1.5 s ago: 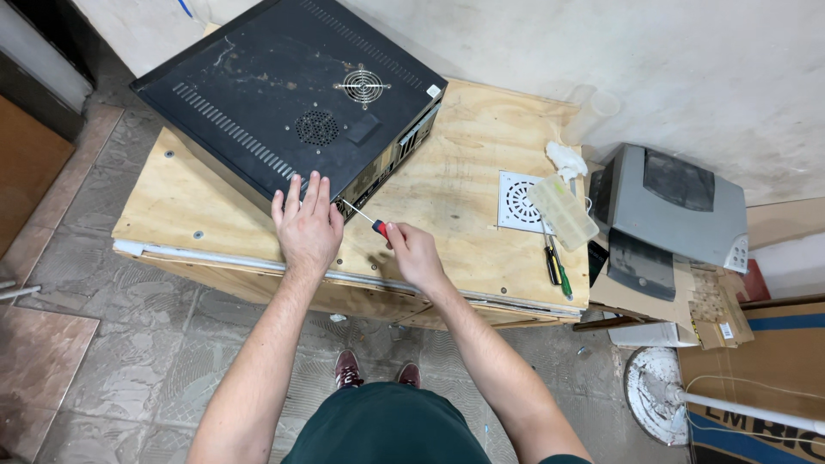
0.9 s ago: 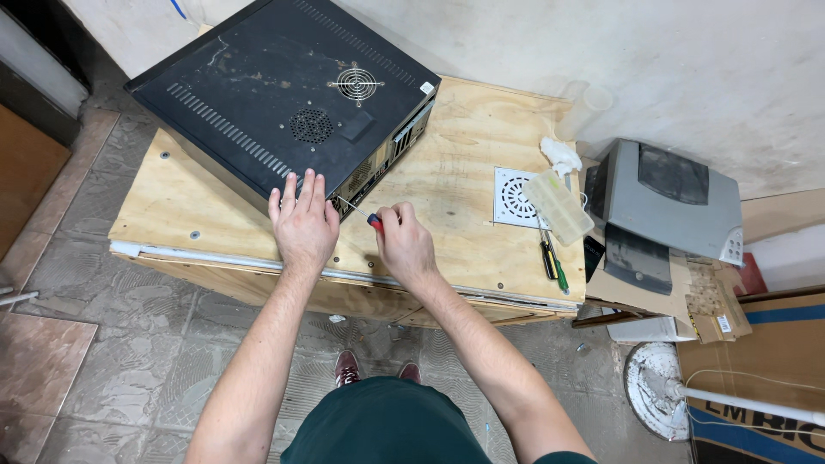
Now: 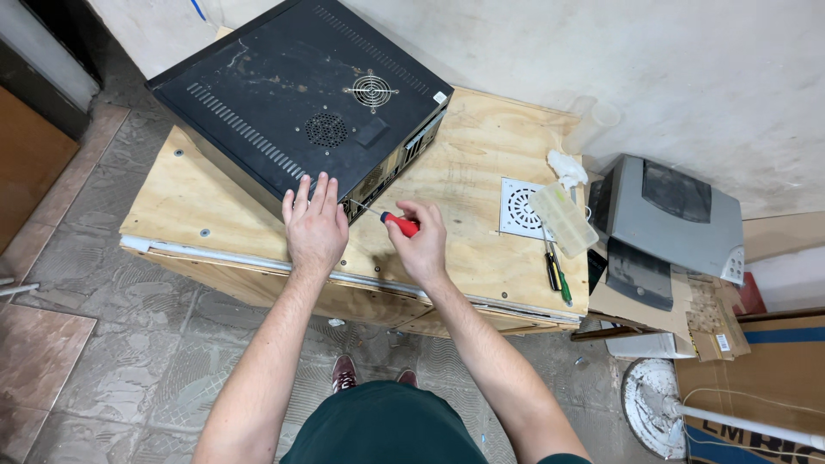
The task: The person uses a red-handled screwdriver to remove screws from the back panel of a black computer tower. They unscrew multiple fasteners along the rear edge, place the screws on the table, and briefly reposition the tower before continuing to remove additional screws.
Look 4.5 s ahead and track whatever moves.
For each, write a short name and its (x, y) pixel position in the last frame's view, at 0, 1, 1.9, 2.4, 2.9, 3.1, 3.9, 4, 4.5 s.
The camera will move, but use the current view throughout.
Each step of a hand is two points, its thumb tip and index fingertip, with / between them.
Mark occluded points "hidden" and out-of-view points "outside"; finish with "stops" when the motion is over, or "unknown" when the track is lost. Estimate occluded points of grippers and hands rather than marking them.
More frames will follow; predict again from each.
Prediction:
red-handled screwdriver: (388, 219) (381, 228) (379, 233) (382, 231) (378, 235) (387, 236) stops
left hand: (339, 205)/(336, 178) (340, 207)/(336, 183) (342, 212)/(335, 191) (337, 213)/(328, 192) (337, 208)/(328, 189) (337, 208)/(333, 192) (338, 187)/(343, 182) stops
right hand: (390, 224)/(400, 202) (386, 233)/(389, 225) (366, 240)/(374, 233) (377, 240)/(381, 228) (378, 240)/(375, 236) (390, 243)/(384, 237) (386, 235)/(380, 230) stops

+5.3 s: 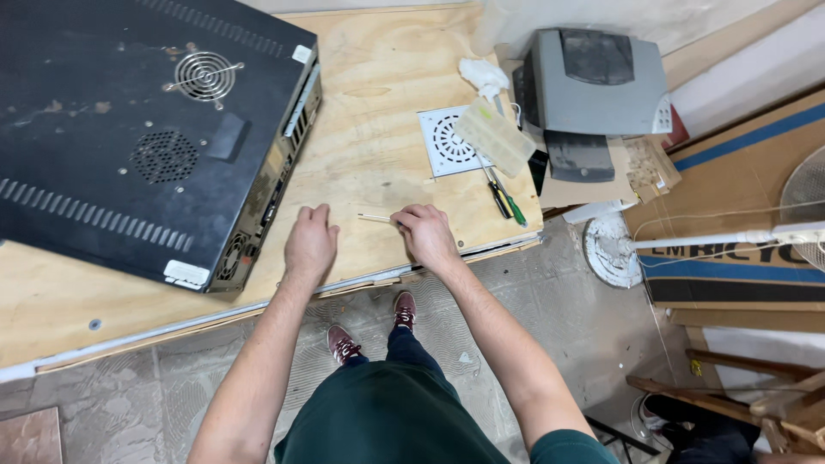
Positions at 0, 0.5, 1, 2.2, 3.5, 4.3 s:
red-handled screwdriver: (394, 220) (424, 224) (428, 206) (421, 181) (358, 104) (354, 99)
left hand: (336, 229)/(326, 208) (344, 216)/(344, 214) (444, 208)/(441, 196) (422, 189)/(421, 178) (300, 98)/(276, 58) (297, 91)/(279, 55)
right hand: (401, 227)/(392, 221) (421, 227)/(418, 215) (450, 208)/(448, 200) (463, 188)/(459, 185) (367, 119)/(359, 108) (363, 112)/(352, 101)

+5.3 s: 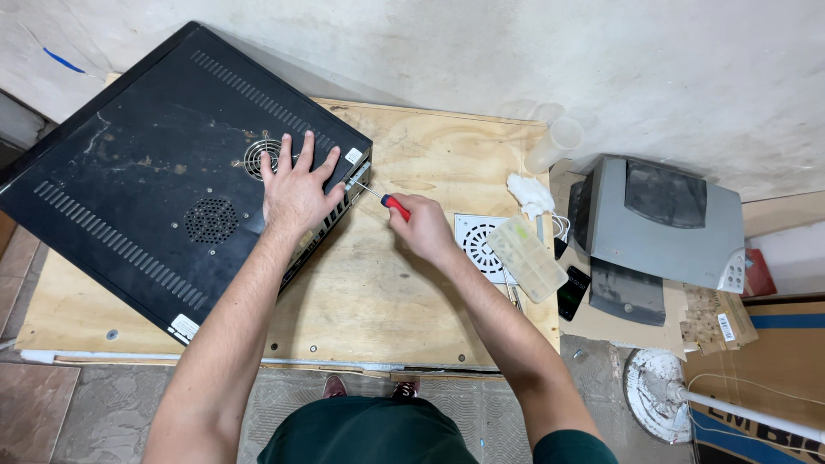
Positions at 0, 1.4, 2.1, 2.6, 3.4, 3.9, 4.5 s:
right hand: (390, 211)/(388, 198) (417, 185)/(411, 182) (412, 193)/(403, 211) (399, 199)/(403, 198) (391, 211)/(396, 199) (384, 208)/(396, 202) (392, 207)/(385, 186)

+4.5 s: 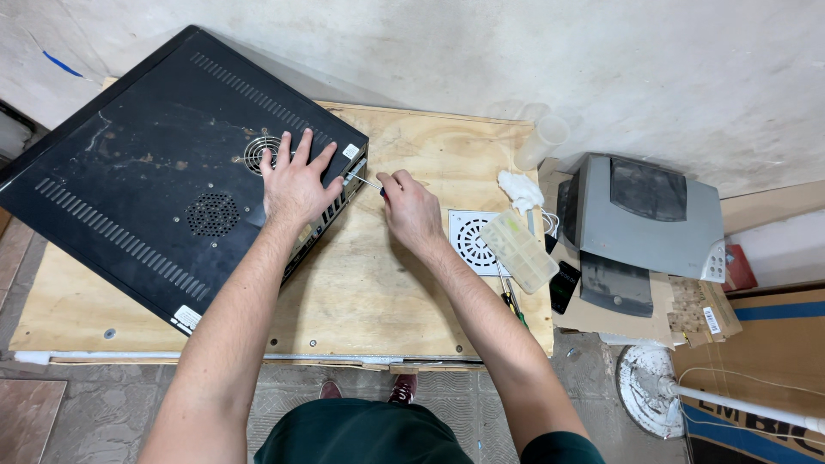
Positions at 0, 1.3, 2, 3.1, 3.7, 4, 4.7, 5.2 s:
red-handled screwdriver: (384, 192) (387, 191) (384, 200) (362, 167) (372, 168) (374, 168) (366, 167) (363, 171)
right hand: (389, 199)/(381, 179) (391, 203)/(393, 186) (395, 215)/(396, 197) (345, 176)/(352, 172) (346, 175)/(355, 172) (348, 174)/(356, 169) stops

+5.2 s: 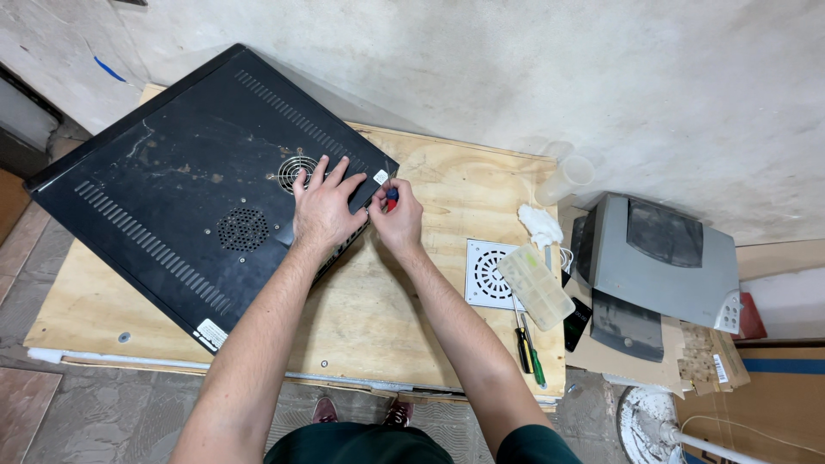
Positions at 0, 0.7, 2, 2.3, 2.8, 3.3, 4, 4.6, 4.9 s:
red-handled screwdriver: (392, 195) (406, 210) (410, 220) stops
left hand: (363, 212)/(363, 177) (365, 210)/(364, 176) (366, 208)/(365, 176) (380, 206)/(369, 199) (397, 197)/(399, 196) (402, 198)/(402, 193) (408, 200)/(413, 197) (404, 203)/(405, 198) (400, 199)/(403, 194)
right hand: (375, 201)/(384, 189) (402, 214)/(402, 210) (406, 225)/(406, 216) (411, 221)/(411, 206) (413, 226)/(435, 199) (427, 225)/(425, 217) (419, 223)/(418, 212) (425, 231)/(424, 222) (426, 220)/(440, 200)

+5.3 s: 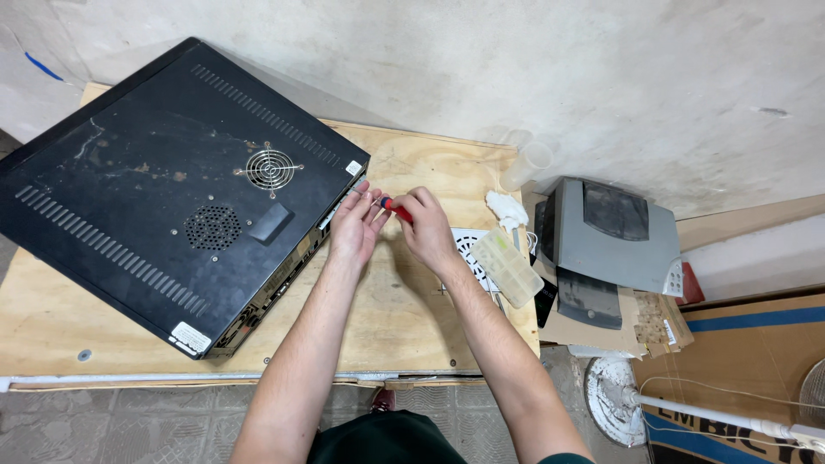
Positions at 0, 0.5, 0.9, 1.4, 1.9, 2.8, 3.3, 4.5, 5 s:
red-handled screwdriver: (385, 202) (390, 208) (402, 214) (390, 205) (383, 197) (347, 184) (351, 182) (394, 202) (386, 210)
left hand: (369, 192)/(368, 183) (343, 184)/(353, 182) (341, 191)/(350, 189) (342, 197)/(337, 164) stops
right hand: (396, 214)/(391, 204) (396, 221)/(399, 204) (407, 224)/(405, 215) (397, 215)/(394, 206) (381, 211)/(385, 203) (347, 196)/(359, 185) (350, 194)/(360, 184) (397, 207)/(395, 199) (389, 216)/(388, 208)

